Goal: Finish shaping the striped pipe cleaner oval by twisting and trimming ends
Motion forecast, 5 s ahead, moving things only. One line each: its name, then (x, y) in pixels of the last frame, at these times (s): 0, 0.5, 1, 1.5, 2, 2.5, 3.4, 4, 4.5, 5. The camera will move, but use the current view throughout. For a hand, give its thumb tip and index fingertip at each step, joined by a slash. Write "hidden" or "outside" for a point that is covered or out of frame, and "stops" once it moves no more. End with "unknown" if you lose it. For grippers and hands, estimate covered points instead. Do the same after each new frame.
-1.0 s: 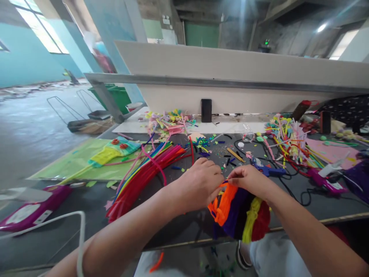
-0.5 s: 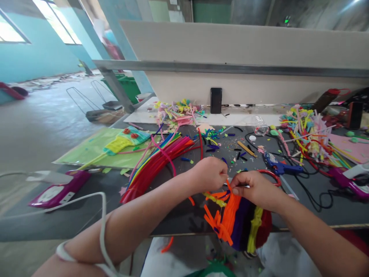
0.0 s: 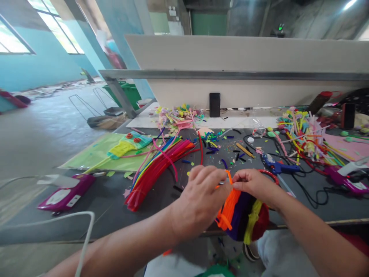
striped pipe cleaner oval: (242, 214) (239, 216) (235, 217) (236, 225) (239, 226) (234, 224) (237, 228) (237, 224) (237, 223) (241, 229)
left hand: (224, 191)/(232, 186) (224, 195)/(229, 192) (219, 192)/(221, 193) (220, 198)/(215, 201) (224, 202)/(217, 202) (217, 196)/(214, 199) (225, 205)/(224, 191) (220, 197)/(218, 201) (222, 196)/(221, 198) (221, 199)/(221, 200)
right hand: (233, 187)/(234, 187) (231, 188)/(229, 189) (228, 189)/(227, 191) (228, 195)/(225, 196) (229, 194)/(226, 196) (223, 195)/(224, 197) (225, 196)/(224, 198) (226, 193)/(227, 196) stops

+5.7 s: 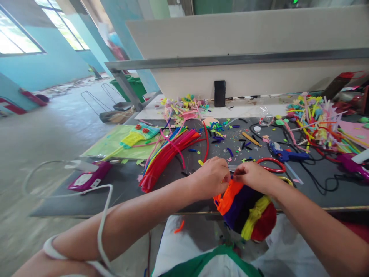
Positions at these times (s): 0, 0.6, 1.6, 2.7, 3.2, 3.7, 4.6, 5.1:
striped pipe cleaner oval: (245, 209) (246, 212) (249, 182) (240, 133) (239, 138) (238, 138) (226, 139) (225, 142)
left hand: (228, 182)/(229, 183) (227, 184)/(228, 187) (226, 159)/(223, 161) (224, 144)/(223, 146) (219, 150)/(219, 154) (219, 151)/(220, 154) (220, 152)/(222, 149) (222, 154)/(224, 145)
right hand: (235, 179)/(235, 182) (235, 180)/(234, 183) (245, 157)/(240, 151) (240, 142)/(240, 131) (239, 146)/(235, 139) (240, 147)/(236, 141) (243, 150)/(240, 155) (240, 152)/(235, 153)

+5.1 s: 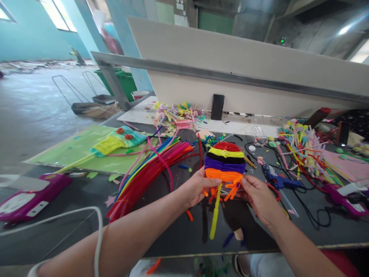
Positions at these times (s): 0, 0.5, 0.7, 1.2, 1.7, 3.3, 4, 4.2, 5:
striped pipe cleaner oval: (224, 165) (221, 164) (222, 165) (220, 163) (221, 164) (229, 142) (218, 139) (220, 140) (208, 139)
left hand: (222, 182)/(223, 169) (222, 179)/(223, 175) (223, 181)/(225, 176) (224, 181)/(226, 173) (224, 182)/(226, 174) (210, 164)/(207, 156) (212, 172)/(216, 171) (216, 177)/(220, 173) (202, 154)/(202, 150)
right hand: (240, 179)/(234, 178) (238, 183)/(237, 183) (241, 183)/(240, 183) (239, 185)/(237, 180) unknown

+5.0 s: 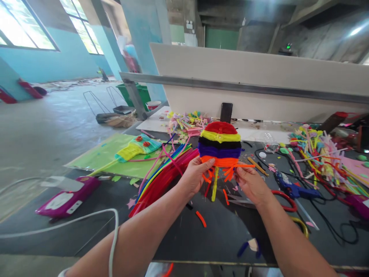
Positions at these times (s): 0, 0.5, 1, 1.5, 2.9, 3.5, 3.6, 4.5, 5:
striped pipe cleaner oval: (220, 146) (221, 148) (221, 152) (214, 182) (216, 183) (213, 186) (213, 186) (236, 145) (226, 147)
left hand: (215, 161)/(214, 157) (217, 163)/(217, 159) (228, 174)/(231, 161) unknown
right hand: (237, 168)/(234, 164) (231, 170)/(228, 167) (230, 172)/(226, 173) (227, 179)/(226, 182) (230, 178)/(229, 182) (230, 181)/(227, 184) (229, 180)/(227, 184) (254, 163)/(255, 164) (246, 165)/(245, 164)

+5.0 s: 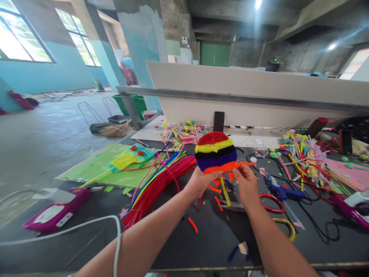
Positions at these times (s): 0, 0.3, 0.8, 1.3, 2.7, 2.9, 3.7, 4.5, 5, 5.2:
left hand: (223, 174)/(221, 166) (223, 173)/(222, 168) (221, 179)/(221, 172) (215, 171)/(216, 167) (219, 174)/(219, 167) (218, 173)/(219, 168) (219, 174)/(220, 169) (219, 176)/(220, 170) (216, 172)/(218, 166) (216, 176)/(219, 169)
right hand: (234, 169)/(234, 169) (235, 169)/(235, 170) (235, 168)/(235, 172) (241, 169)/(243, 164) (226, 173)/(226, 169) (226, 173)/(226, 170) (226, 175)/(228, 169) (226, 175)/(230, 158) (224, 174)/(233, 159) (232, 168)/(233, 160)

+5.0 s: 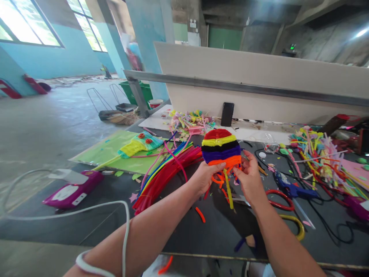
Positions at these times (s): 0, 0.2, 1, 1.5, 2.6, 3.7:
right hand: (235, 167)/(244, 152) (243, 162)/(244, 153) (237, 176)/(235, 171) (242, 169)/(240, 168) (241, 166)/(241, 169) (239, 166)/(242, 158)

